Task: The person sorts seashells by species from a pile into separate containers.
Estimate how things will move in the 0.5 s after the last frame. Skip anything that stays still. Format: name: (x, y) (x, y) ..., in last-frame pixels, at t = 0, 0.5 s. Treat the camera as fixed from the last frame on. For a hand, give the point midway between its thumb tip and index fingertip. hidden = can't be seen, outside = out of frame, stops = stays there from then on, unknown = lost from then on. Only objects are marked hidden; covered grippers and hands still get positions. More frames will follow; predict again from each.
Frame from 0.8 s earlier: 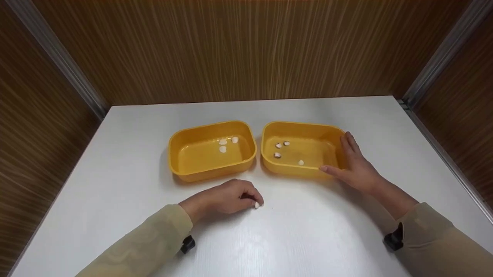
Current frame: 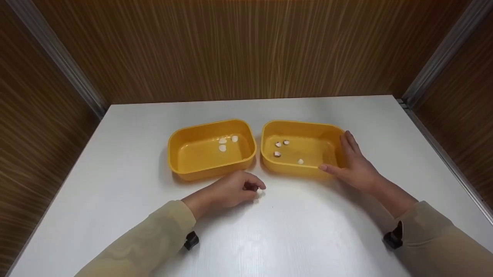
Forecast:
small white seashell: (260, 191) (271, 164)
left hand: (265, 190) (277, 165)

